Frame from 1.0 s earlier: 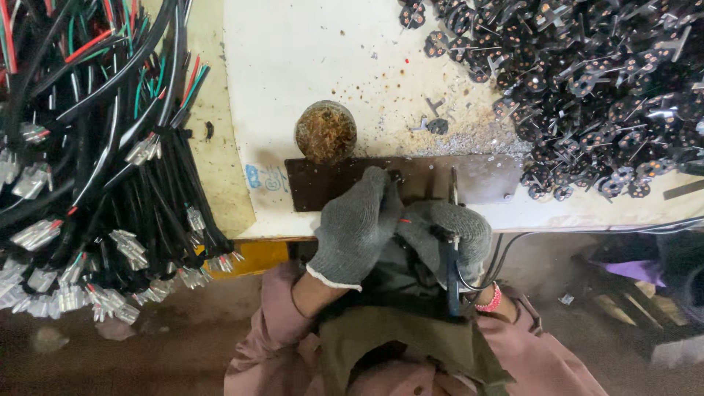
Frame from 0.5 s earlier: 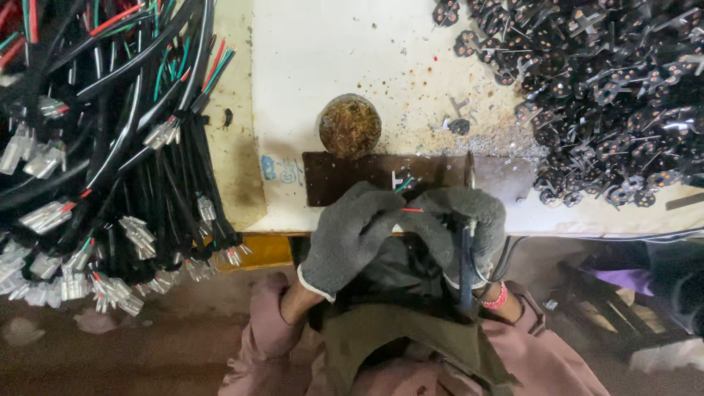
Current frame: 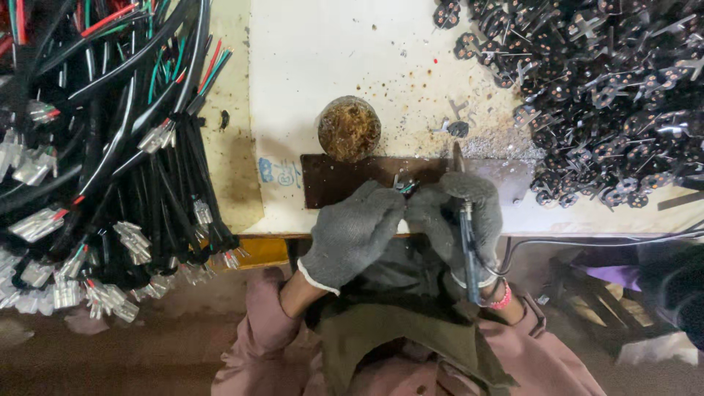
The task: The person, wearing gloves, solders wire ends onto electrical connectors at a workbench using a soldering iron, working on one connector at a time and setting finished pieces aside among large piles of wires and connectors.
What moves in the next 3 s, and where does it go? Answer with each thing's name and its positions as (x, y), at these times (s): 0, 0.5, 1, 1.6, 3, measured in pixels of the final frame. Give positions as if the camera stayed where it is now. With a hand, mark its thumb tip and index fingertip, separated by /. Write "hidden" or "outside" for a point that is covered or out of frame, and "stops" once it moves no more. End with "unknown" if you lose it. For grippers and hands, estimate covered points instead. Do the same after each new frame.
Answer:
soldering iron with blue handle: (465, 222) (467, 223) (472, 225) (483, 221) (452, 223)
red and green wire cable with black round connector: (404, 189) (409, 194) (417, 190) (302, 111) hidden
left hand: (399, 212)/(398, 201) (397, 216)/(398, 204) (407, 207)/(408, 199) (322, 136)/(315, 130) (407, 203)/(404, 187)
right hand: (422, 212)/(454, 184) (425, 206)/(454, 186) (426, 209)/(473, 198) (443, 192)/(478, 187) (410, 203)/(417, 179)

